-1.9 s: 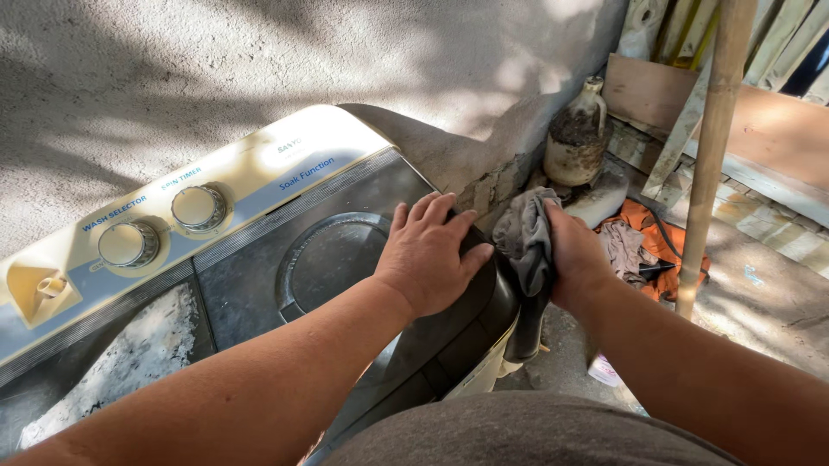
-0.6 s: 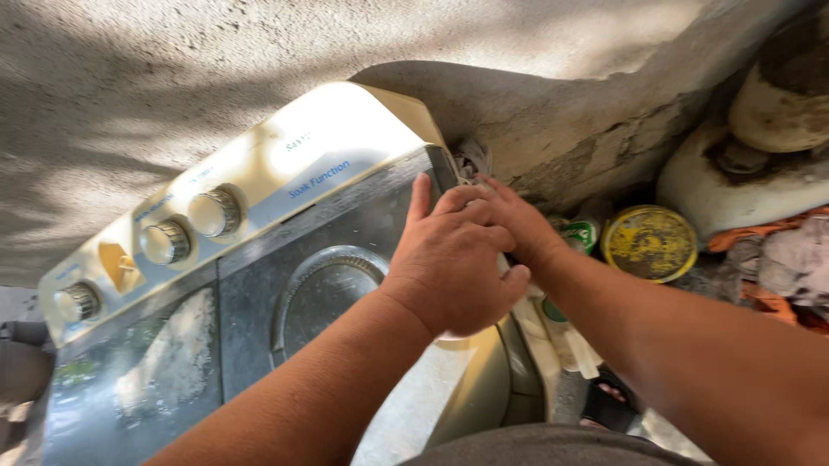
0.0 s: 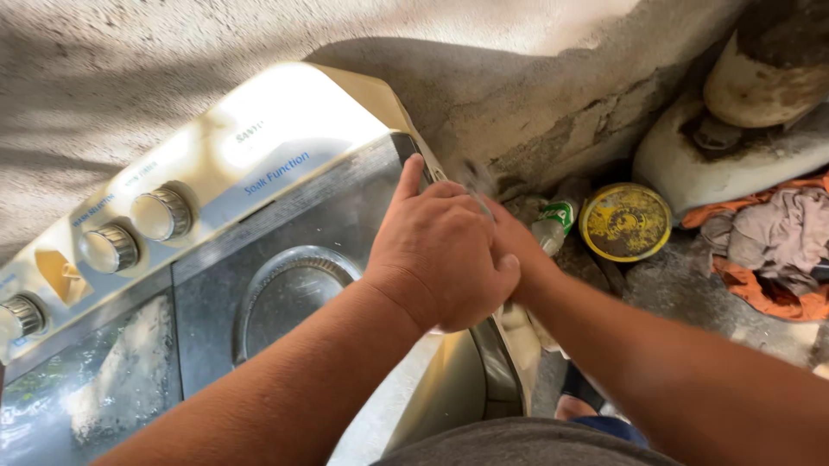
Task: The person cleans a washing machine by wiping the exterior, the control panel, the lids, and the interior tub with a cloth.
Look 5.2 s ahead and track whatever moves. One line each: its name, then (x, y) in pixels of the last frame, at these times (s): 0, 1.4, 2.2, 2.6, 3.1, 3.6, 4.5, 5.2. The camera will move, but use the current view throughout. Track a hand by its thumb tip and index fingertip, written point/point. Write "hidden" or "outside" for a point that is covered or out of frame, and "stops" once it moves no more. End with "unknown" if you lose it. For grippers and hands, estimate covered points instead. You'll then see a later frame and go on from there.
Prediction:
gray cleaning cloth: (475, 179) (446, 145) (470, 181) (462, 195) (507, 278) (509, 298) (531, 366) (508, 412)
left hand: (503, 259)/(467, 261) (495, 227)/(449, 161) (488, 245)/(452, 230) (482, 240)/(451, 225) (499, 237)/(452, 221) (498, 223)/(450, 231) (528, 314)/(440, 308) outside/(462, 383)
right hand: (462, 227)/(454, 206) (442, 147)/(435, 158) (434, 209)/(430, 207) (438, 209)/(433, 209) (497, 281)/(507, 283) (508, 310)/(508, 296) (530, 318)/(503, 329) (543, 379)/(497, 357)

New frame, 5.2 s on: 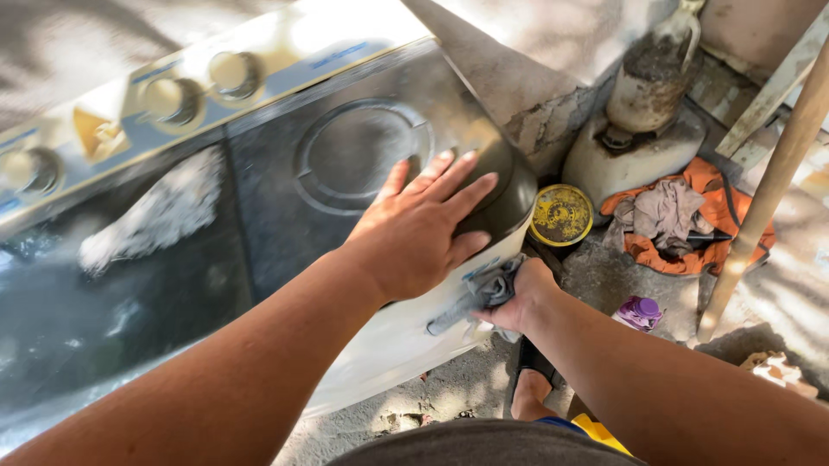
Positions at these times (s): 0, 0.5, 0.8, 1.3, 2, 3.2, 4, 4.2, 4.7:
gray cleaning cloth: (486, 293) (376, 379) outside (332, 389) (310, 388) (245, 401) (202, 425) (226, 420) (272, 380)
left hand: (483, 241)/(490, 177) (300, 441)/(295, 400) (231, 457)/(299, 435) (260, 417)/(298, 360) (233, 411)/(250, 402) (158, 432)/(184, 420) (128, 452)/(148, 438) (149, 454)/(177, 431) (195, 414)/(218, 397)
right hand: (512, 259)/(476, 253) (378, 326)/(355, 339) outside/(266, 434) (232, 404)/(220, 392) (210, 397)/(144, 377) (143, 411)/(87, 394) (153, 406)/(100, 389) (152, 407)/(96, 391) (141, 411)/(83, 394)

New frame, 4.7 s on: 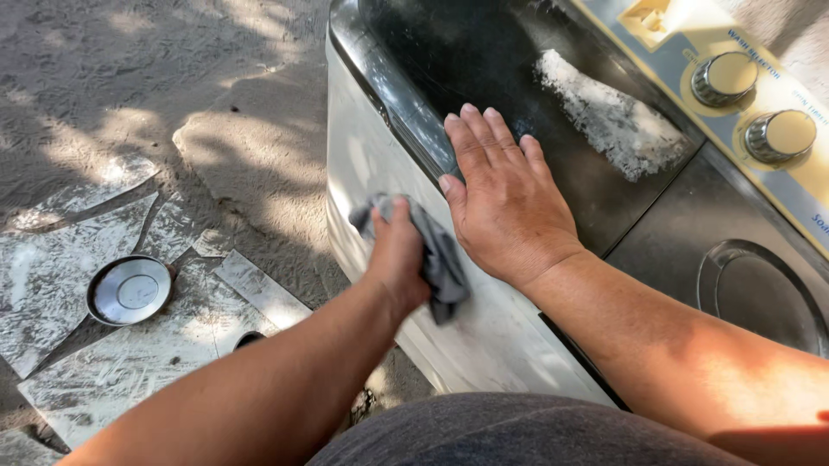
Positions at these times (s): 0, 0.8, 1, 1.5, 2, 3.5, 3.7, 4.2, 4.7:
gray cleaning cloth: (434, 259) (350, 141) (344, 108) outside outside (374, 115) (434, 73) (409, 78) (394, 73)
left hand: (398, 197)/(397, 200) (324, 80)/(320, 88) (323, 45)/(327, 55) (350, 4)/outside outside outside/(375, 45) outside/(361, 40) outside/(371, 40) outside/(381, 25)
right hand: (446, 182)/(454, 120) (435, 163)/(446, 104) (436, 159)/(447, 103) (400, 116)/(440, 62) (429, 62)/(482, 29) (380, 109)/(385, 125) (412, 90)/(421, 98) (379, 91)/(395, 99) (385, 83)/(386, 89)

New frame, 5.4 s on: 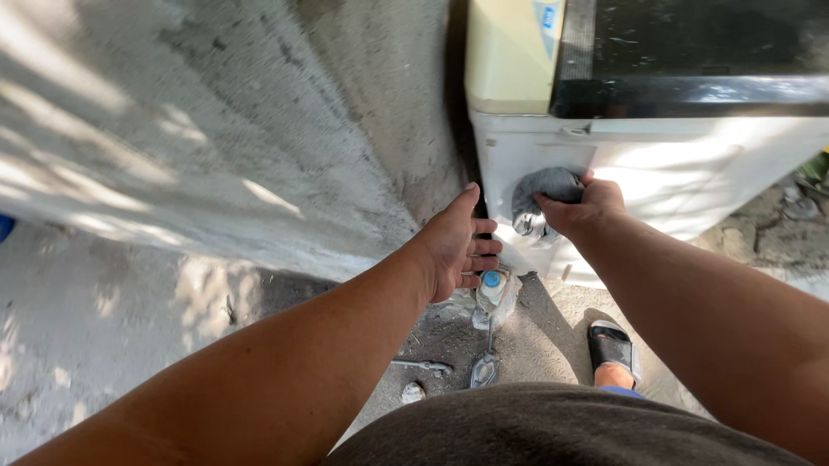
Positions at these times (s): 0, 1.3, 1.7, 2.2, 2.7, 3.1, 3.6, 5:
gray cleaning cloth: (541, 198) (782, 182) (828, 129) (620, 161) (726, 215) (814, 244) outside (789, 71)
left hand: (473, 186)/(494, 226) (680, 142)/(650, 174) (656, 109)/(620, 137) (598, 139)/(602, 179) (704, 190)/(742, 235) (802, 244)/(761, 252) outside (810, 138)/(795, 125)
right hand: (577, 182)/(561, 168) outside (780, 130)/outside (643, 146)/(674, 129) (716, 223)/(708, 205) (823, 232)/(821, 239) outside (795, 81)/(769, 75)

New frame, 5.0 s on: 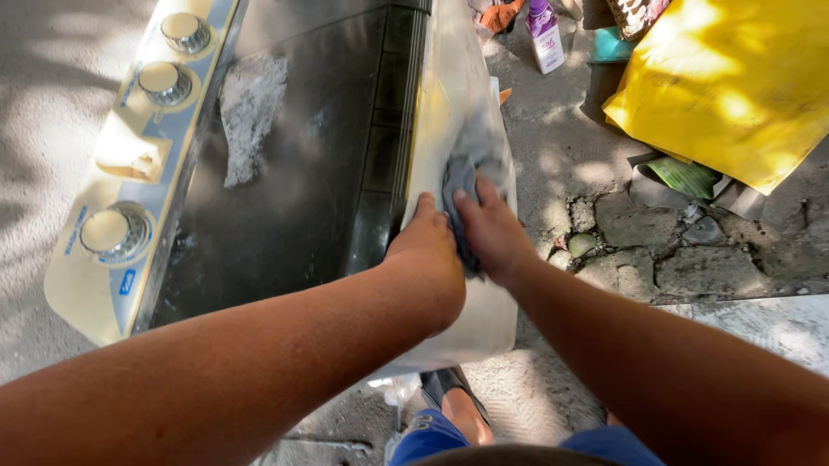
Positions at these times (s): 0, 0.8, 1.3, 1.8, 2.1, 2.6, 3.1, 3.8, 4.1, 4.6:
gray cleaning cloth: (466, 181) (480, 223) (483, 155) (480, 80) (475, 284) (439, 45) (460, 290) (463, 278) (470, 60) (484, 158)
left hand: (426, 310)/(442, 273) (468, 249)/(458, 191) (435, 225)/(421, 217) (442, 214)/(432, 213) (453, 191)/(433, 188) (482, 133)/(448, 86) (453, 211)/(427, 185) (439, 202)/(436, 188) (490, 214)/(466, 181) (447, 232)/(455, 213)
right hand: (462, 200)/(461, 181) (470, 201)/(464, 205) (472, 165)/(478, 166) (470, 102)/(470, 97) (459, 220)/(458, 225) (415, 123)/(417, 88) (450, 242)/(437, 241) (439, 215)/(433, 220) (454, 112)/(458, 108) (472, 156)/(481, 156)

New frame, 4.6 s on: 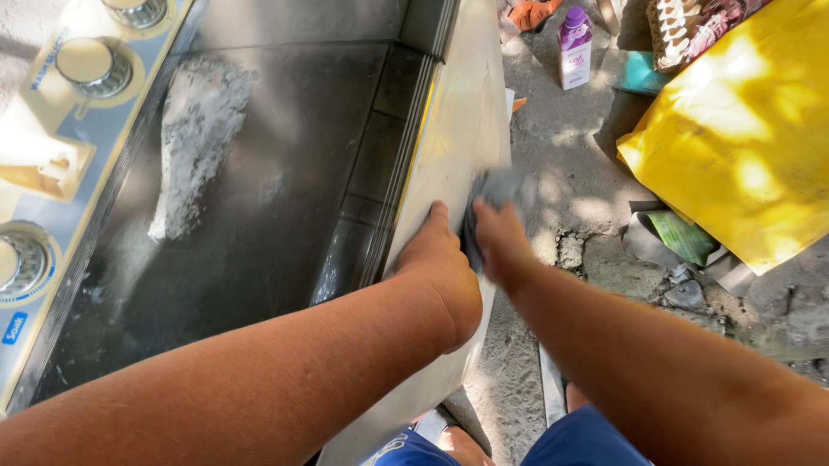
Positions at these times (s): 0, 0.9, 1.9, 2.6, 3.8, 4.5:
gray cleaning cloth: (490, 205) (507, 131) (497, 192) (480, 306) (482, 116) (384, 413)
left hand: (438, 327)/(449, 293) (484, 272)/(473, 271) (507, 264)/(479, 242) (482, 261)/(459, 252) (492, 309)/(464, 272) outside
right hand: (477, 204)/(486, 198) (497, 156)/(513, 139) (478, 213)/(479, 204) (450, 254)/(445, 260) (465, 144)/(442, 154) outside/(344, 448)

